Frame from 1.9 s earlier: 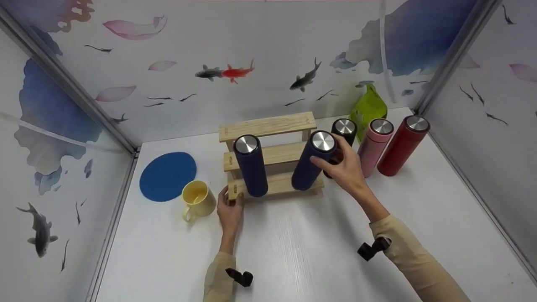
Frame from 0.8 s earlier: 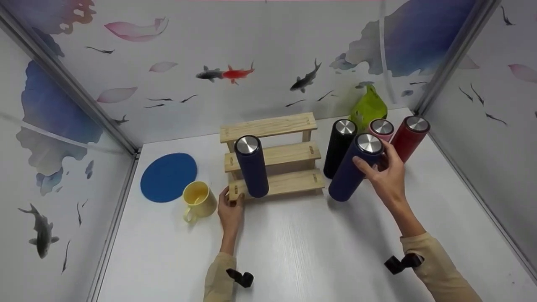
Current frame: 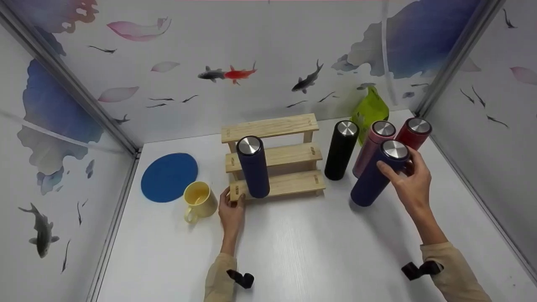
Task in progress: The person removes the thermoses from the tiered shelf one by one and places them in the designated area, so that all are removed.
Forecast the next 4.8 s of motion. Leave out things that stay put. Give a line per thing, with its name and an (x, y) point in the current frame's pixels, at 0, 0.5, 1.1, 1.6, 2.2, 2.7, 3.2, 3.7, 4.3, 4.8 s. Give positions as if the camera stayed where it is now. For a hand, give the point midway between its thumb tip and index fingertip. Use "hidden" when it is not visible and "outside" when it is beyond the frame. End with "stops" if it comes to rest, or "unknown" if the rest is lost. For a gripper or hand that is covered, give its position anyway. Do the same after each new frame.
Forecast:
dark blue thermos: (377, 174) (393, 174) (409, 171) (418, 172) stops
right hand: (391, 156) (410, 156) (425, 155) (434, 154) (435, 158) (439, 154) (435, 142) (410, 140) (363, 148) (333, 152)

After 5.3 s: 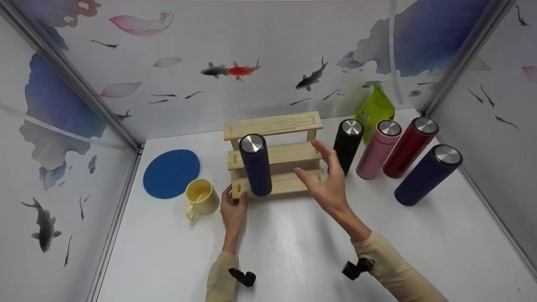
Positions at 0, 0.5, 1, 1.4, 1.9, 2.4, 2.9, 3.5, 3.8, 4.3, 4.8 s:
dark blue thermos: (256, 165) (256, 165) (256, 165) (255, 166) (255, 166) (260, 165) (269, 164) (278, 164) (282, 164) (302, 163) (320, 161)
right hand: (309, 157) (285, 157) (269, 152) (259, 150) (256, 153) (262, 154) (275, 151) (292, 148) (299, 150) (319, 148) (339, 147)

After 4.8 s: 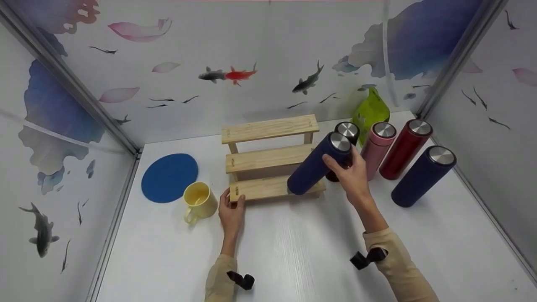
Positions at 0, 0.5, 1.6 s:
dark blue thermos: (317, 164) (338, 166) (374, 172)
right hand: (334, 149) (355, 150) (387, 155)

